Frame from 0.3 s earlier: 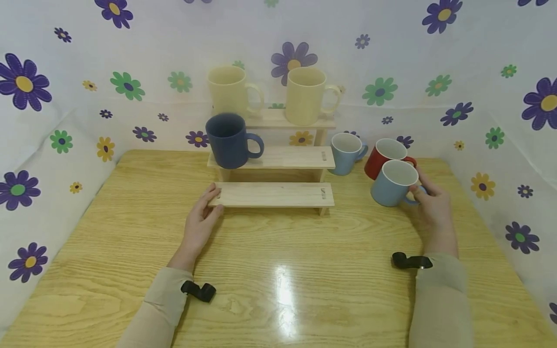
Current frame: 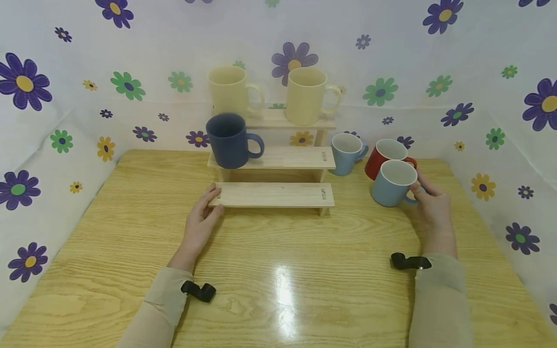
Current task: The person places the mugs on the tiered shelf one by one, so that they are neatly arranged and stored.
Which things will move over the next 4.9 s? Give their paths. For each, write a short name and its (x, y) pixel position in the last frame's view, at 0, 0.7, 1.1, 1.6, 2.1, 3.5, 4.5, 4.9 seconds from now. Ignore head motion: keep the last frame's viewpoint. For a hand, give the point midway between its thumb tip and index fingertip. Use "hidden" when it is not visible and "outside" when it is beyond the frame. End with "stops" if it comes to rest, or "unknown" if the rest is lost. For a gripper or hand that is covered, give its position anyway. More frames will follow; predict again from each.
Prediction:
light blue mug: (393, 183) (386, 173) (379, 163) (349, 153) (316, 142) (305, 142) stops
right hand: (411, 175) (407, 164) (402, 154) (372, 143) (338, 132) (326, 131) (357, 143) (355, 147)

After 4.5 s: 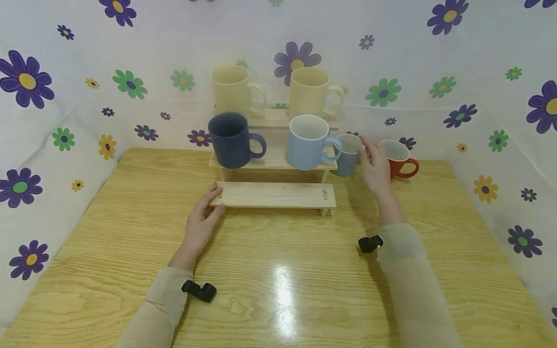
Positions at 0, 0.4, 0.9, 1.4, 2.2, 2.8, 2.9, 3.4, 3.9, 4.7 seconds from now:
light blue mug: (347, 155) (347, 155) (347, 155) (344, 157) (339, 161) (341, 163) (341, 163) (345, 169) (350, 180) (333, 192)
right hand: (359, 143) (357, 147) (354, 147) (349, 149) (349, 152) (352, 156) (353, 158) (359, 163) (373, 170) (371, 172)

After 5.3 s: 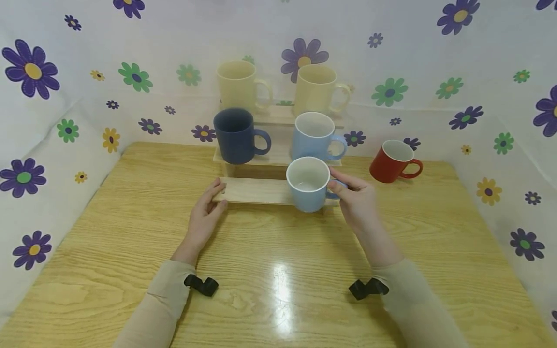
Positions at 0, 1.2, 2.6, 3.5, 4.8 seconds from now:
light blue mug: (308, 184) (242, 178) stops
right hand: (330, 176) (264, 171) (258, 172) (312, 170) (409, 153)

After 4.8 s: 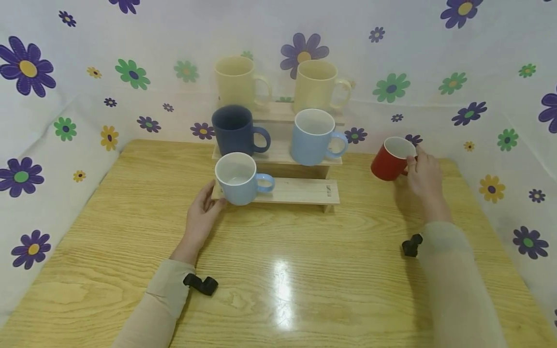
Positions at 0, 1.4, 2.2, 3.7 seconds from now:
red mug: (393, 159) (383, 165) (372, 172) (310, 181)
right hand: (411, 150) (397, 161) (390, 166) (331, 172)

